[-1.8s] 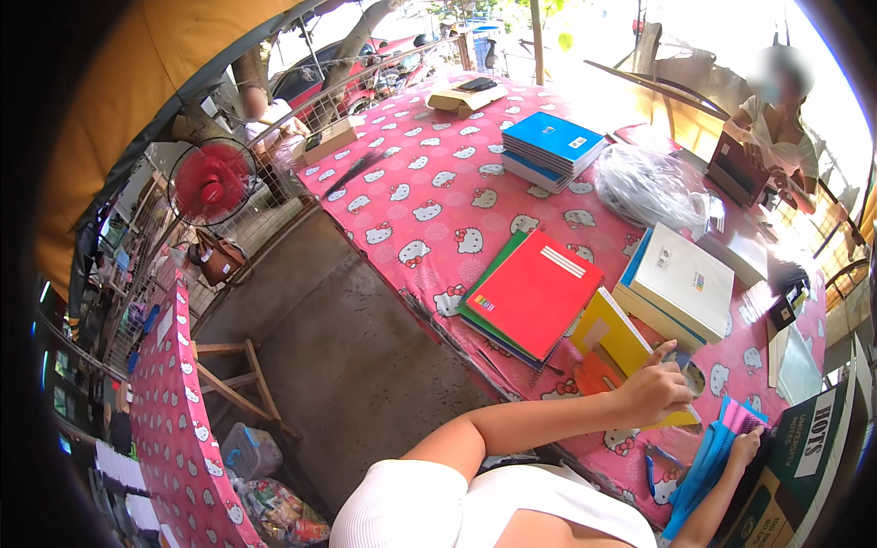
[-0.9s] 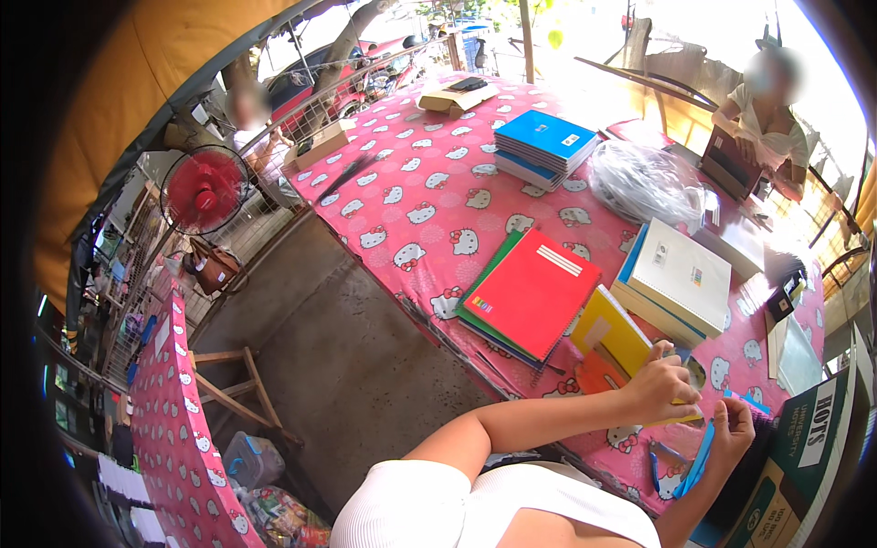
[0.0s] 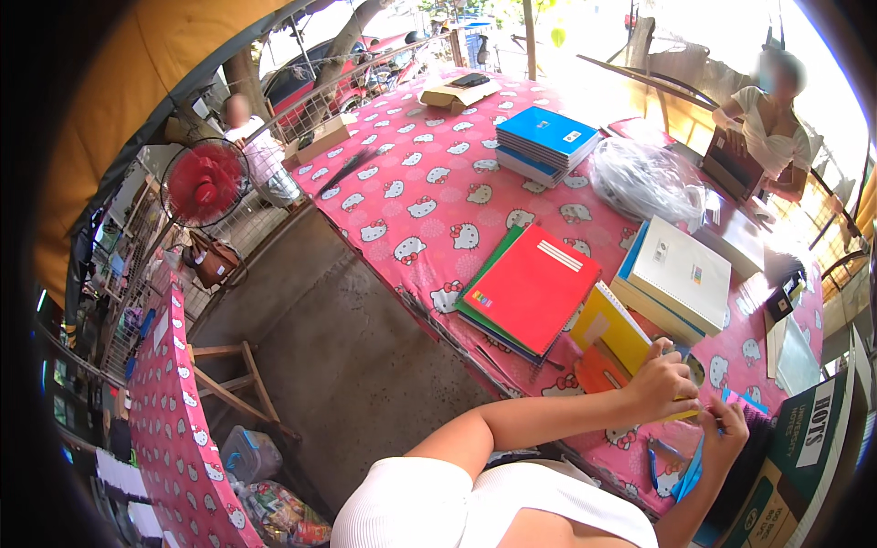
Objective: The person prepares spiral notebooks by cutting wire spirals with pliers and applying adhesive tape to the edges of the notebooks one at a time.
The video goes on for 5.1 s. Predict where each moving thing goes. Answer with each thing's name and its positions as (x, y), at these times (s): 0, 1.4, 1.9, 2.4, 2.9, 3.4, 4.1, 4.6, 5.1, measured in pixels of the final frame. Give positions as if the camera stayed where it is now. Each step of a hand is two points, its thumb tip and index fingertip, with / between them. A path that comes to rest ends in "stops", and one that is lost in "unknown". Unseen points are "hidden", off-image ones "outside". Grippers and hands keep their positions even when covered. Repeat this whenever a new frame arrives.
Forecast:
yellow notebook: (628, 342) (628, 345) (624, 347) (624, 346) (620, 351) (629, 350) (623, 352) (639, 364) (645, 370)
blue slipper: (688, 366) (688, 366) (688, 366) (688, 366) (688, 366) (682, 353) (732, 382) (729, 365) (693, 347)
black wire spiral: (728, 425) (721, 423) (712, 420) (711, 421) (704, 423) (706, 436) (695, 408) (700, 414) (702, 410)
left hand: (694, 405)/(689, 398) (687, 402)/(691, 391) (685, 403)/(694, 383) (681, 400)/(683, 384) (670, 409)/(679, 388) (679, 400)/(686, 375) (673, 392)/(679, 359) (648, 363)/(642, 341) (651, 356)/(644, 336)
right hand: (704, 415)/(713, 399) (699, 410)/(707, 403) (696, 411)/(702, 403) (696, 406)/(702, 403) (710, 389)/(712, 380) (679, 385)/(694, 366) (709, 388)/(715, 371) (696, 376)/(701, 347) (687, 374)/(698, 349)

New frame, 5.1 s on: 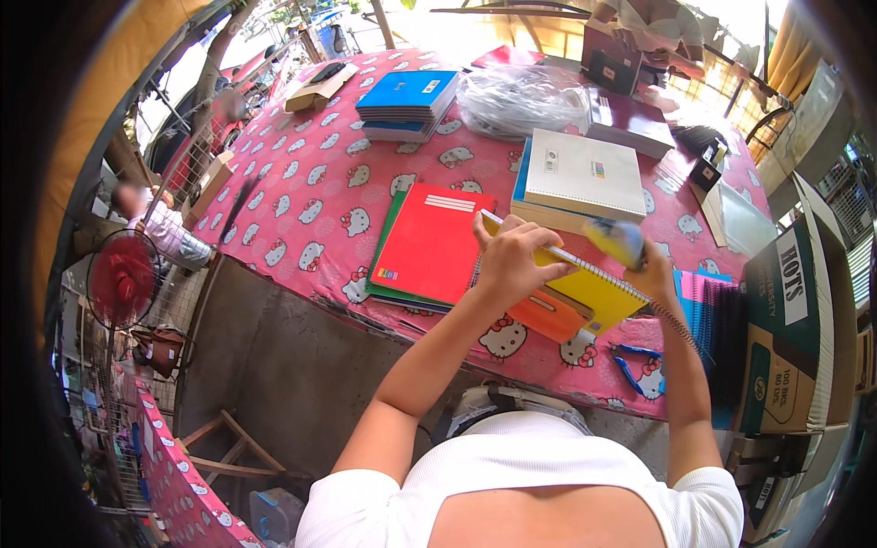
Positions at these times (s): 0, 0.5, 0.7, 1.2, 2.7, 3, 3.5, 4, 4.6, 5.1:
yellow notebook: (569, 284) (551, 279) (550, 277) (559, 270) (570, 286) (563, 280) (563, 275) (564, 274) (636, 293) (431, 215)
blue slipper: (617, 242) hidden hidden hidden (595, 228) (554, 224) (567, 234) (585, 252) stops
blue-handled pliers: (630, 362) (630, 362) (630, 362) (630, 362) (630, 362) (630, 362) (630, 362) (623, 380) (616, 338) (628, 361)
black wire spiral: (650, 303) (586, 261) (588, 260) (591, 258) (600, 277) (592, 277) (571, 255) (574, 252) (653, 274) (384, 204)
left hand: (568, 267)/(553, 250) (570, 259)/(554, 249) (572, 261)/(560, 252) (571, 259)/(559, 251) (540, 255)/(518, 227) (519, 244)/(496, 214) (489, 233)/(488, 214) (505, 218)/(508, 210) (605, 275)/(609, 268) (364, 242)/(361, 249)
right hand: (626, 271)/(628, 242) (584, 261)/(614, 206) (551, 293)/(607, 229) (553, 338)/(588, 284) (587, 264)/(572, 223) (566, 250)/(557, 220) (583, 259)/(594, 231) (613, 381)/(622, 365) (610, 322)/(613, 305) (629, 310)/(638, 302)

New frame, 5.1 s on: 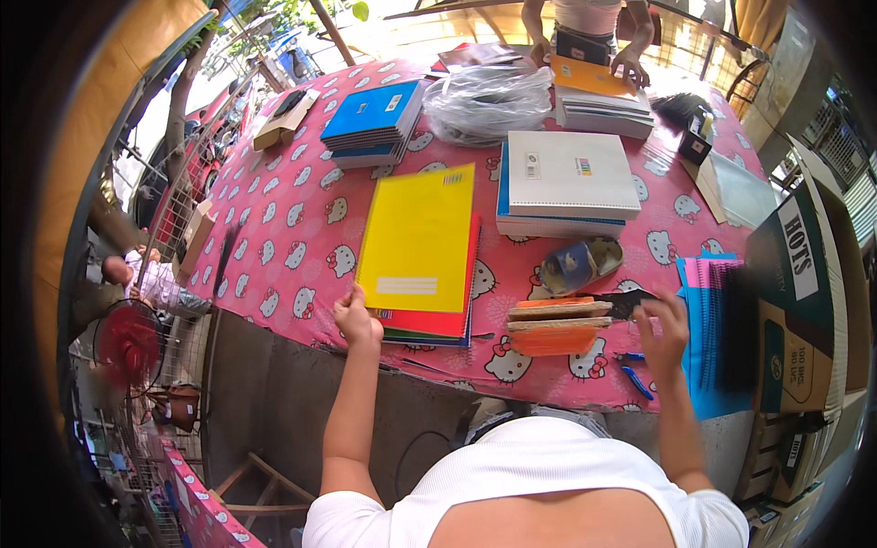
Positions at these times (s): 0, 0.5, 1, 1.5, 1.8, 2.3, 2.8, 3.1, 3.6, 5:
yellow notebook: (418, 241) (416, 262) stops
white notebook: (571, 171) (571, 171) (573, 168) (570, 167) (584, 150) (567, 150) (566, 278) (528, 291) (542, 289) (538, 291)
black wire spiral: (367, 240) (373, 263) stops
left hand: (355, 281)/(353, 289) (548, 340)/(565, 297) (529, 323)/(563, 293) (521, 199)/(509, 166) (526, 146)/(519, 136) (521, 162)/(506, 143) (500, 271)/(484, 231) (608, 318)/(619, 276) (619, 304)/(624, 291) (620, 313)/(624, 294)
right hand: (636, 315)/(644, 305) (523, 214)/(507, 207) (521, 210)/(509, 201) (525, 211)/(502, 190) (633, 170)/(648, 141) (613, 190)/(622, 172) (607, 319)/(614, 302) (592, 335)/(592, 318) (665, 311)/(663, 290) (638, 313)/(652, 304)

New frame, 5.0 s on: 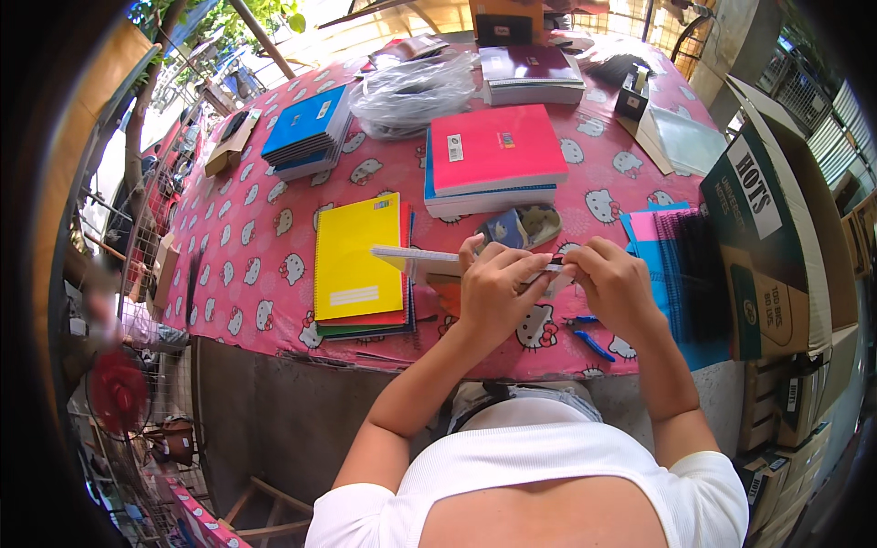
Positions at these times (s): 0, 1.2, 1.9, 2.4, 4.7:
white notebook: (463, 266) (463, 270) (492, 274) (469, 267) (296, 272)
blue slipper: (519, 227) (615, 219) (512, 217) (447, 216) (519, 236)
black wire spiral: (600, 266) (565, 271) (540, 259) (508, 254) (327, 270)
left hand: (547, 275)/(547, 254) (532, 275)/(509, 241) (476, 259)/(445, 243) (419, 250)/(394, 231) (286, 160)/(287, 152)
right hand: (564, 271)/(578, 260) (578, 248)/(565, 213) (522, 246)/(499, 205) (474, 238)/(447, 200) (532, 226)/(529, 214)

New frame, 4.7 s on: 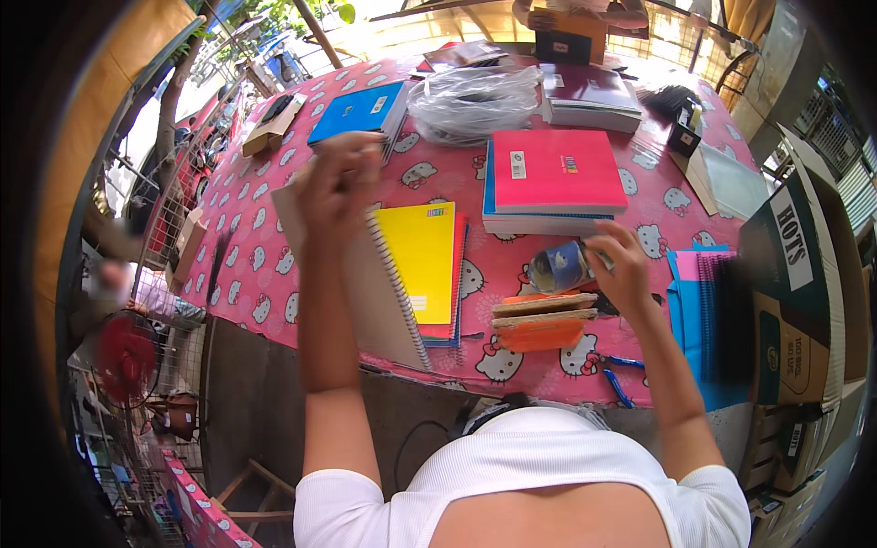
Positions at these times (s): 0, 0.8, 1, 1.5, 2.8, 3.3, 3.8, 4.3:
white notebook: (367, 288) (394, 277) stops
pink notebook: (556, 170) (556, 170) (556, 170) (559, 161) (543, 290) (526, 290) (535, 301) (534, 298)
black wire spiral: (399, 288) (440, 280) stops
black wire spiral: hidden hidden hidden hidden hidden hidden (702, 294) (664, 298)
left hand: (359, 158)/(360, 150) (541, 335)/(558, 297) (531, 325)/(551, 289) (539, 319)/(541, 280) (474, 274)/(455, 250) (545, 304)/(504, 265) (607, 294)/(607, 280) (608, 303)/(602, 291)
right hand: (590, 257)/(589, 245) (507, 207)/(491, 202) (506, 202)/(491, 197) (509, 197)/(485, 185) (593, 321)/(599, 304) (572, 316)/(591, 296) (707, 261)/(713, 260) (637, 299)/(641, 282)

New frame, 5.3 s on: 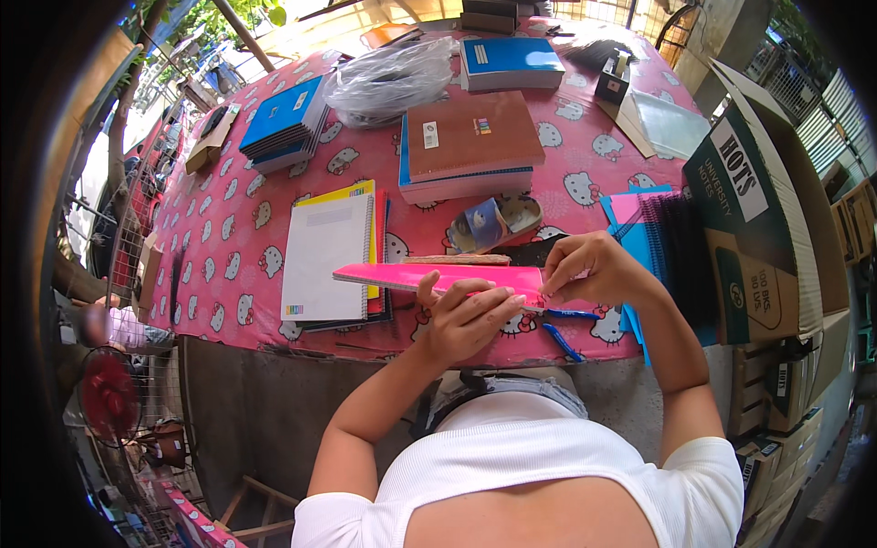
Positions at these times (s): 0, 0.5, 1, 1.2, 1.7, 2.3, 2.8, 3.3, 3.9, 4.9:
pink notebook: (441, 279) (436, 261) (435, 257) (437, 257) (442, 265) (445, 255) (453, 263) (465, 259) (457, 255) (518, 240)
blue slipper: (495, 222) (495, 222) (495, 222) (495, 222) (489, 214) (532, 213) (542, 178) (484, 185) (436, 162) (407, 225)
blue-handled pliers: (563, 327) (563, 327) (563, 327) (563, 327) (563, 327) (563, 327) (563, 327) (563, 327) (563, 327) (521, 291)
black wire spiral: (603, 252) (594, 265) (581, 252) (575, 253) (581, 278) (555, 243) (524, 247) (490, 243) (472, 237) (531, 225)
left hand: (512, 309)/(520, 299) (524, 268)/(520, 250) (519, 261)/(514, 239) (514, 265)/(503, 215) (510, 276)/(495, 252) (511, 258)/(487, 225) (462, 261)/(433, 244) (422, 249)/(387, 238) (374, 242)/(355, 222) (476, 241)/(474, 227)
right hand: (558, 301)/(544, 289) (559, 271)/(550, 258) (549, 253)/(551, 241) (545, 255)/(550, 245) (517, 233)/(509, 203) (558, 230)/(542, 203) (523, 229)/(500, 192) (476, 222)/(448, 191) (431, 212)/(407, 181) (510, 309)/(529, 269)

